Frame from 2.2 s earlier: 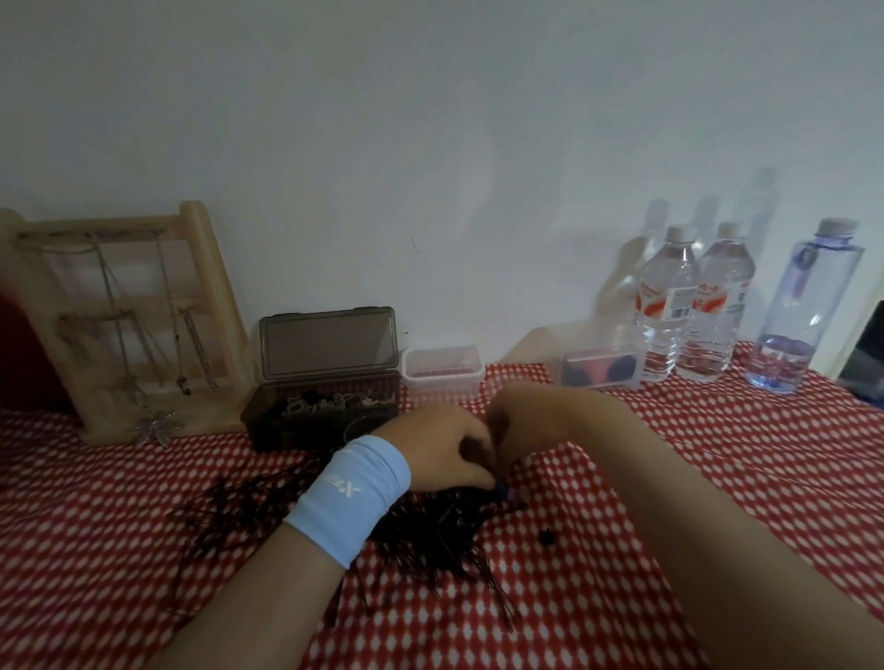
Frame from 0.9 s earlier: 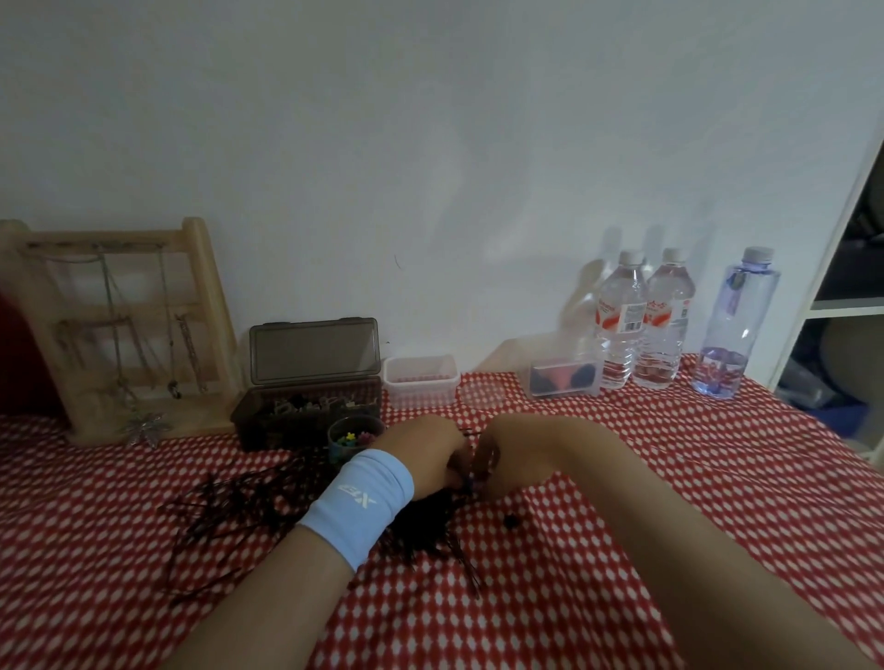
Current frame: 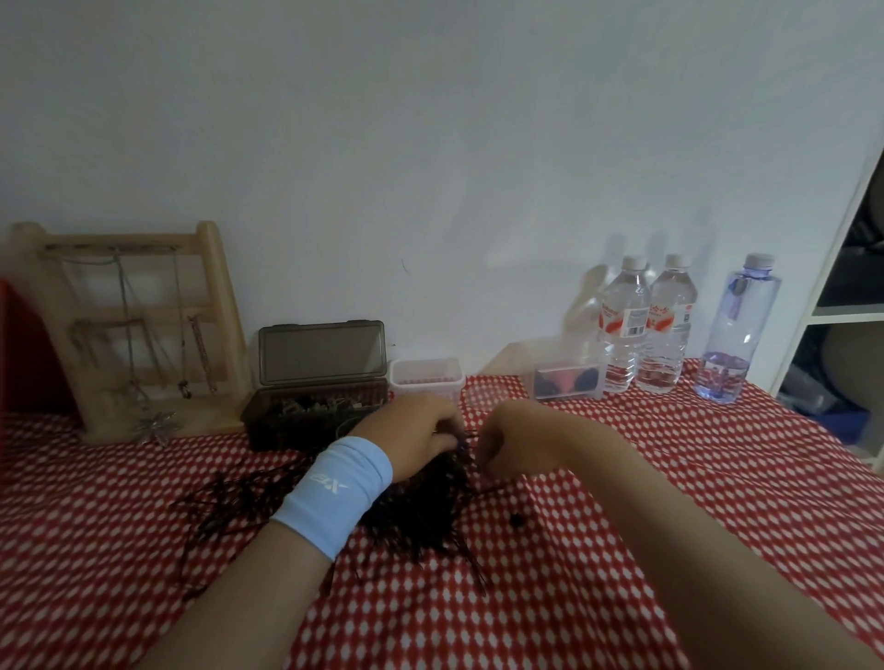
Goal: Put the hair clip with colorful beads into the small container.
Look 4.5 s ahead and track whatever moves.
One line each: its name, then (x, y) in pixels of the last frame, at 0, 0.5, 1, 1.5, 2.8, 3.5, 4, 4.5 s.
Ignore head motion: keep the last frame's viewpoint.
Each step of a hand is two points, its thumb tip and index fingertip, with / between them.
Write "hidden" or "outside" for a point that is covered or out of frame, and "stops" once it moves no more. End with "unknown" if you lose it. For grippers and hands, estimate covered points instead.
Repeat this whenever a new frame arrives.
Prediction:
blue beaded hair clip: (408, 440) (371, 416) hidden hidden hidden hidden hidden hidden
small black claw clip: (518, 521) (518, 521) (518, 521) hidden (432, 434) hidden hidden hidden
left hand: (459, 438)/(464, 436) (367, 412)/(372, 406) (380, 413)/(381, 405) (446, 493)/(454, 487) (411, 450)/(431, 425) (372, 406)/(376, 397) (319, 382)/(326, 369) (399, 419)/(411, 420)
right hand: (486, 472)/(477, 466) (435, 424)/(427, 419) (403, 415)/(400, 413) (510, 525)/(503, 515) (441, 432)/(430, 429) (387, 421)/(383, 421) (363, 404)/(353, 403) (430, 444)/(422, 451)

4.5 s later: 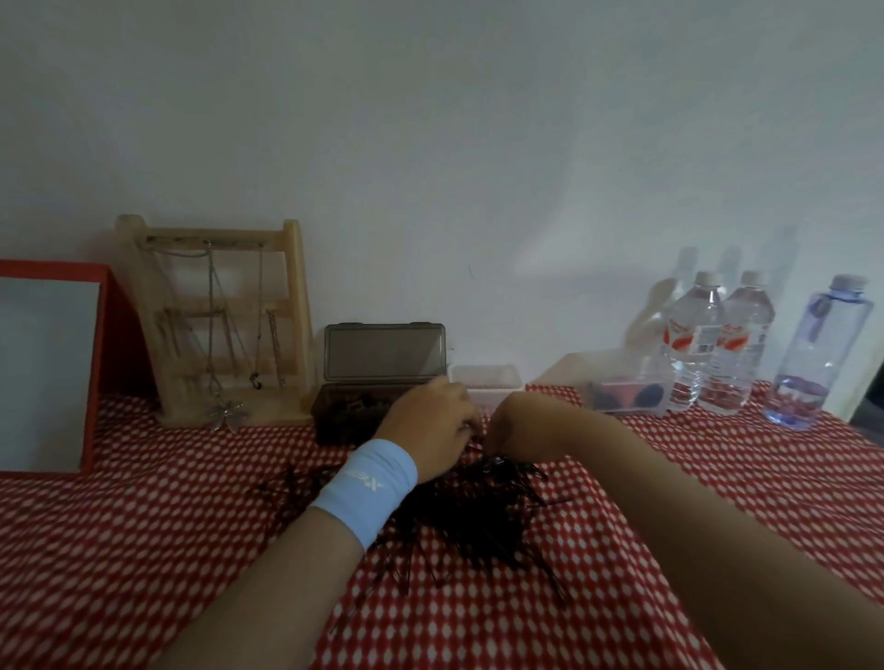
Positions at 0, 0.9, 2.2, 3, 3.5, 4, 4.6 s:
left hand: (471, 423)/(481, 425) (475, 404)/(472, 384) (518, 493)/(526, 473) (502, 511)/(504, 501) (480, 466)/(486, 462) (483, 470)/(498, 475) (427, 407)/(432, 410)
right hand: (497, 451)/(488, 457) (464, 390)/(468, 401) (532, 451)/(504, 431) (506, 502)/(497, 495) (505, 469)/(493, 464) (509, 505)/(496, 496) (445, 412)/(439, 411)

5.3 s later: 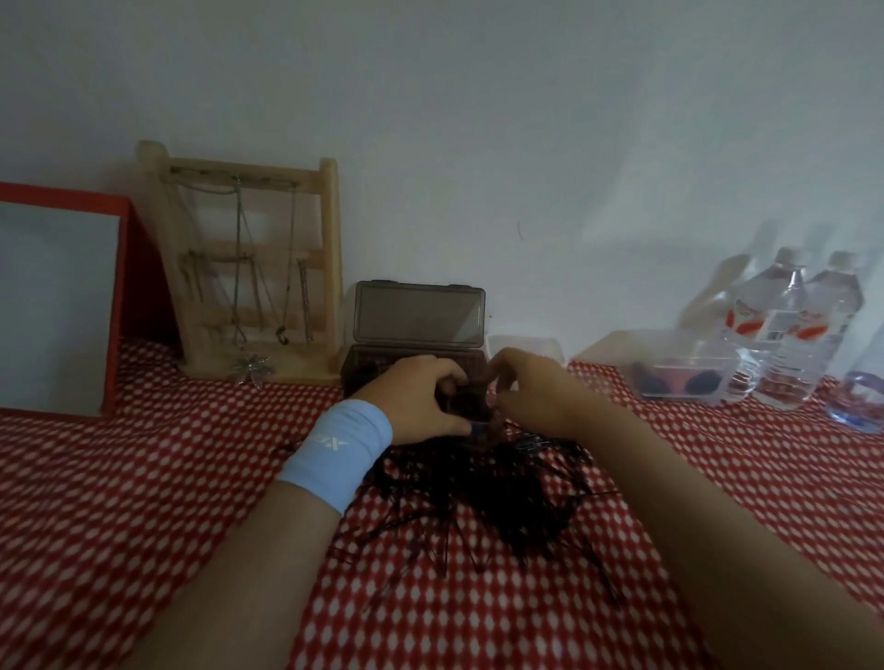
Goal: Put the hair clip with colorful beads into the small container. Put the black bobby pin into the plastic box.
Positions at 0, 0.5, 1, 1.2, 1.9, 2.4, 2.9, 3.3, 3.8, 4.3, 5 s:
small round clear container: (475, 414) (561, 417) (599, 421) (613, 422) (613, 422) (613, 422) (613, 422) (586, 403) (462, 376) (283, 392) (275, 410)
pile of black bobby pins: (483, 488) (483, 488) (483, 488) (483, 488) (459, 491) (425, 479) (458, 490) stops
left hand: (475, 425)/(470, 378) (517, 415)/(527, 397) (534, 450)/(535, 412) (511, 466)/(505, 425) (450, 477)/(421, 424) (410, 478)/(367, 425) (500, 425)/(487, 383) (587, 413)/(583, 385) (470, 408)/(465, 359) (278, 402)/(280, 368) (475, 358)/(477, 322)
right hand: (499, 390)/(487, 377) (536, 414)/(555, 368) (585, 422)/(559, 386) (523, 439)/(511, 416) (479, 450)/(502, 411) (427, 481)/(451, 427) (508, 436)/(497, 416) (578, 414)/(581, 374) (452, 392)/(458, 374) (281, 406)/(290, 371) (517, 367)/(494, 349)

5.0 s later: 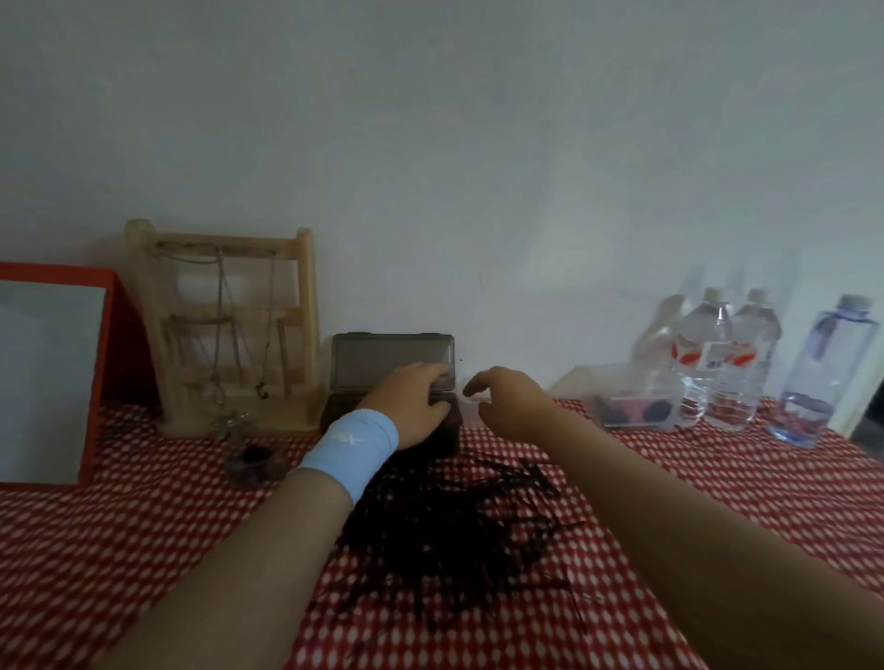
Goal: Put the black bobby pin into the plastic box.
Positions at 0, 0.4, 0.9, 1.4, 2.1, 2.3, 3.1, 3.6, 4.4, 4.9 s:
clear plastic box with white-rimmed lid: (472, 409) (487, 399) (479, 367) (497, 379) (505, 397) (496, 405) stops
left hand: (447, 402)/(447, 368) (483, 404)/(485, 384) (478, 348)/(463, 327) (490, 388)/(472, 327) (497, 406)/(489, 397) (487, 394)/(486, 391) (440, 421)/(443, 409) (417, 476)/(414, 444) (382, 470)/(390, 441) (381, 473)/(398, 447)
right hand: (486, 408)/(465, 391) (494, 410)/(480, 383) (493, 354)/(479, 333) (525, 322)/(525, 306) (516, 404)/(510, 360) (505, 412)/(499, 368) (461, 435)/(475, 432) (466, 476)/(472, 473) (443, 461)/(420, 458) (432, 465)/(412, 461)

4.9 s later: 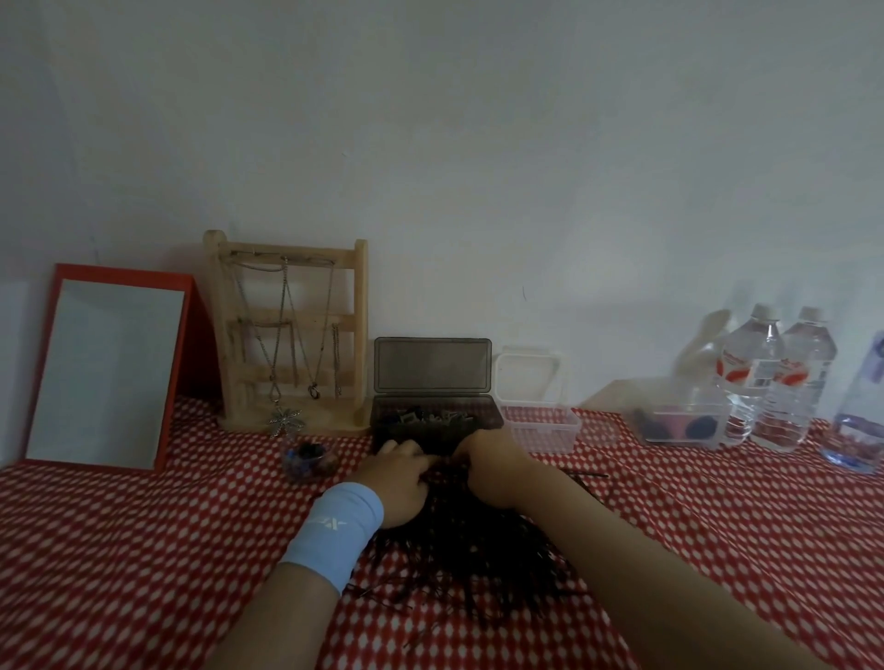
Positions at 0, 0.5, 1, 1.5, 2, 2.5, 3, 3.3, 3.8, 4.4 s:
pile of black bobby pins: (477, 532) (473, 536) (473, 536) (491, 541) (502, 547) (506, 563) (518, 567) (498, 560) (493, 547) (486, 543)
left hand: (425, 475)/(441, 450) (416, 454)/(426, 428) (413, 465)/(435, 469) (476, 482)/(478, 471) (524, 497)/(540, 479) (588, 557)/(563, 492) (595, 580)/(593, 496) (562, 549)/(546, 472) (553, 536)/(540, 495) (545, 531)/(531, 502)
right hand: (474, 470)/(454, 465) (489, 428)/(454, 423) (478, 449)/(445, 447) (539, 484)/(511, 479) (596, 485)/(572, 471) (619, 498)/(584, 472) (620, 544)/(600, 519) (592, 527)/(576, 519) (560, 550)/(543, 499) (544, 535)/(536, 501)

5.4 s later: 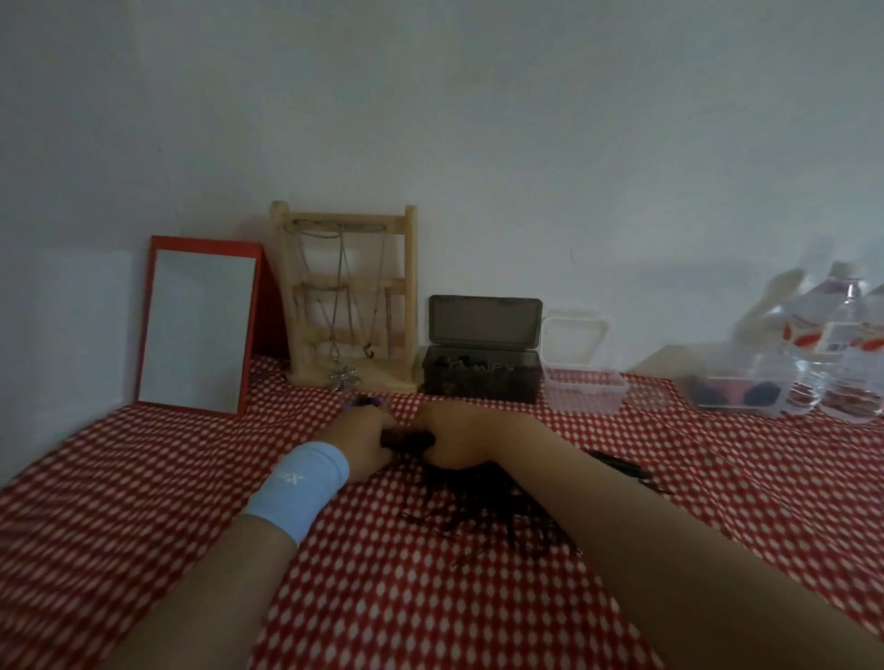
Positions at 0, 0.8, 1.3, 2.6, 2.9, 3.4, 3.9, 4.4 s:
pile of black bobby pins: (477, 490) (505, 475) (504, 471) (518, 456) stops
left hand: (394, 447)/(396, 459) (507, 445)/(503, 436) (510, 427)/(498, 425) (515, 341)/(509, 365) (517, 326)/(517, 300) (519, 330)/(530, 318) (511, 329)/(528, 313) (515, 332)/(534, 319)
right hand: (429, 455)/(408, 448) (514, 455)/(529, 434) (508, 442)/(494, 432) (518, 346)/(504, 354) (516, 339)/(506, 344) (511, 364)/(496, 371) (512, 360)/(503, 363) (509, 363)/(504, 367)

